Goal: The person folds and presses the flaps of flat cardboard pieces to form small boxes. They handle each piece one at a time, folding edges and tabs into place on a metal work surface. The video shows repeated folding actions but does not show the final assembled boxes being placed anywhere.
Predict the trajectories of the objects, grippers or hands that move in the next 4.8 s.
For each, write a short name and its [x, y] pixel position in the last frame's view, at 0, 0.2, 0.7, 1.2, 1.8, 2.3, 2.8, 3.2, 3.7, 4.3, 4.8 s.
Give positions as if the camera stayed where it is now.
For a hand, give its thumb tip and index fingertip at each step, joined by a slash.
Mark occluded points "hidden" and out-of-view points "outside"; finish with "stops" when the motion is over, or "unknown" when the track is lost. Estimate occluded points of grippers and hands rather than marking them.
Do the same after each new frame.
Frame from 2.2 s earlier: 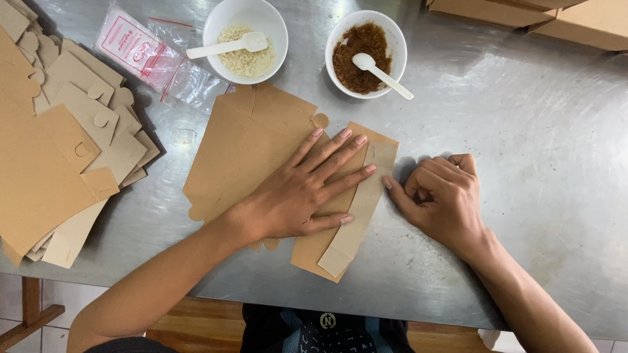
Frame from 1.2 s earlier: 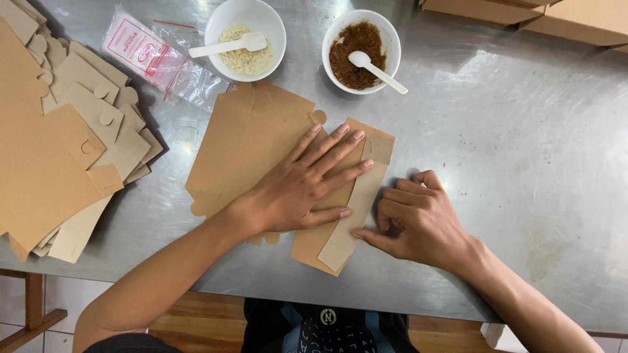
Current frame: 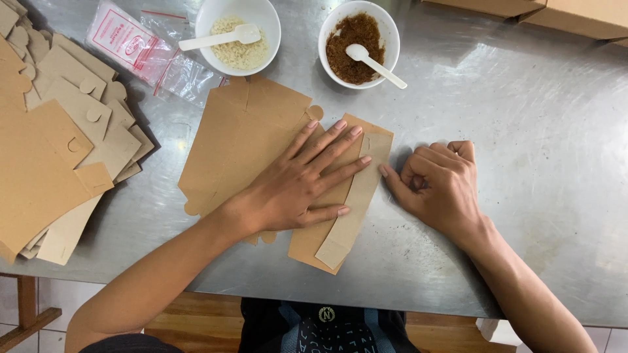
flat brown cardboard box blank: [282, 171] [282, 171] [282, 171] [281, 177] [404, 234] [340, 242] [335, 237] [321, 205] [316, 210] [318, 196] [318, 190]
left hand: [352, 209]/[372, 158] [352, 211]/[372, 158] [352, 210]/[372, 157] [340, 186]/[360, 142] outside/[293, 263] [289, 230]/[313, 170] [295, 230]/[315, 172] [237, 157]/[240, 92] [259, 147]/[291, 105] [369, 278]/[363, 230] [347, 247]/[385, 232]
right hand: [381, 165]/[412, 189] [370, 186]/[403, 205] [346, 228]/[386, 231] [358, 226]/[339, 208] [531, 208]/[567, 221] [408, 225]/[416, 204] [402, 238]/[409, 197] [411, 252]/[403, 208] [434, 220]/[433, 212] [438, 236]/[414, 208] [398, 219]/[400, 177]

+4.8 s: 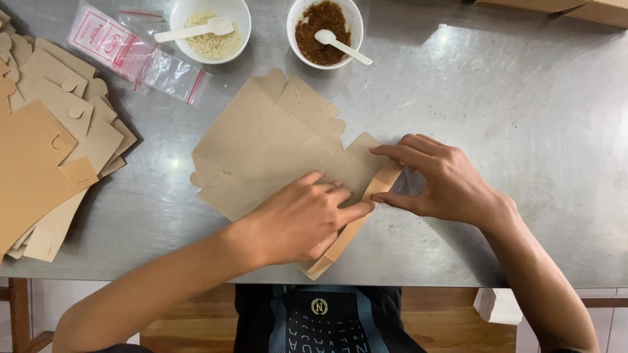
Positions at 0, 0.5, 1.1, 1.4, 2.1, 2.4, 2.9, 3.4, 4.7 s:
left hand: [332, 226]/[367, 208] [339, 248]/[342, 208] [340, 221]/[365, 199] [330, 225]/[350, 208] [323, 228]/[350, 207] [324, 227]/[352, 206] [326, 227]/[354, 206] [325, 226]/[354, 204] [328, 230]/[350, 201]
right hand: [377, 193]/[375, 152] [374, 204]/[379, 187] [381, 187]/[375, 163] [379, 182]/[380, 166] [381, 183]/[380, 170] [391, 189]/[383, 171] [376, 178]/[374, 165] [374, 178]/[373, 163] [358, 188]/[347, 143]

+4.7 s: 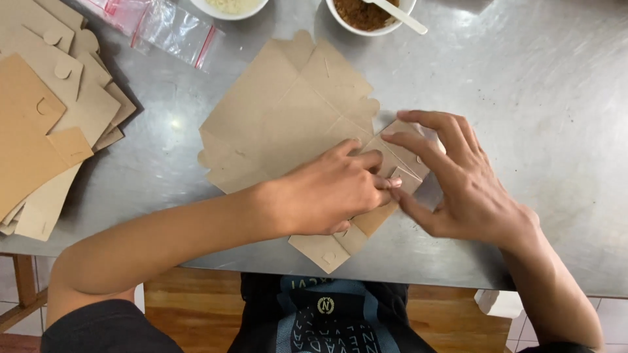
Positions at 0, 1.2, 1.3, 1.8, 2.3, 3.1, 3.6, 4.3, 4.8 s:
flat brown cardboard box blank: [314, 149] [311, 155] [311, 156] [311, 156] [313, 163] stops
left hand: [346, 224]/[373, 196] [347, 239]/[374, 204] [349, 240]/[373, 205] [355, 255]/[373, 205] [342, 235]/[363, 209] [336, 230]/[363, 207] [353, 235]/[370, 208] [358, 236]/[373, 210] [352, 226]/[369, 207]
right hand: [389, 187]/[385, 135] [351, 240]/[371, 140] stops

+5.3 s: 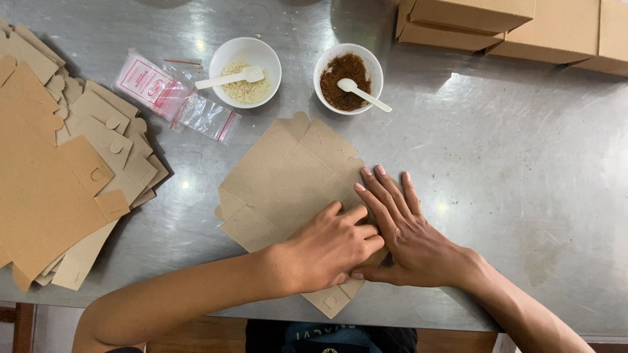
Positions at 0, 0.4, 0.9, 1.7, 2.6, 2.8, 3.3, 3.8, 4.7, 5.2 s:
flat brown cardboard box blank: [312, 210] [313, 210] [322, 210] [332, 216] [324, 213] [323, 212] [324, 212] [321, 214] stops
left hand: [349, 272]/[365, 246] [360, 276]/[363, 249] [377, 293]/[382, 243] [365, 307]/[409, 293] [361, 301]/[392, 246] [364, 299]/[392, 238] [378, 272]/[381, 233] [367, 255]/[372, 247] [365, 254]/[380, 232] [366, 253]/[380, 234]
right hand: [351, 276]/[355, 187] [352, 274]/[354, 187] [413, 234]/[400, 194] [411, 235]/[398, 188] [418, 224]/[394, 217] [405, 224]/[390, 207] [397, 220]/[395, 206] [376, 201]/[388, 197] [389, 214]/[385, 197] [404, 223]/[390, 201]

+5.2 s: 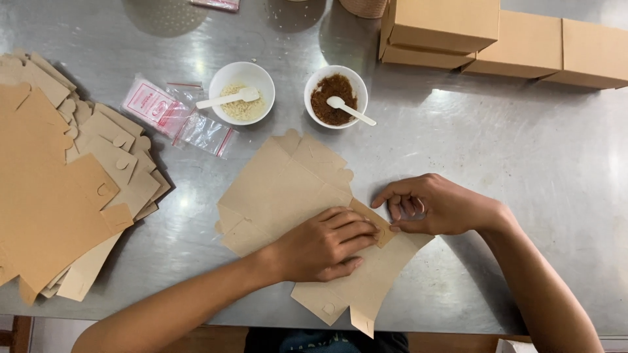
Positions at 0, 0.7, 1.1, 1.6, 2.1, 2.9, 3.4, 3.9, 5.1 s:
right hand: [394, 230]/[381, 209] [381, 223]/[379, 205] [371, 209]/[382, 200] [364, 204]/[384, 201] [384, 219]/[383, 203] [396, 227]/[379, 211] [380, 223]/[375, 201] [367, 206]/[380, 199] [392, 226]/[383, 209]

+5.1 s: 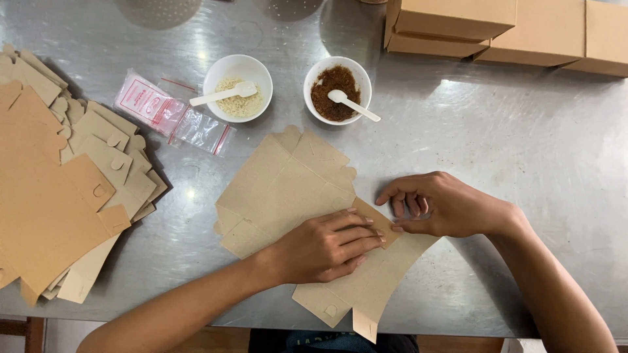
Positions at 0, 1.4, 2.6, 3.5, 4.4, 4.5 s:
right hand: [396, 228]/[387, 209] [360, 201]/[389, 206] [396, 234]/[386, 205] [369, 198]/[387, 195] [401, 231]/[381, 213] [401, 233]/[380, 214]

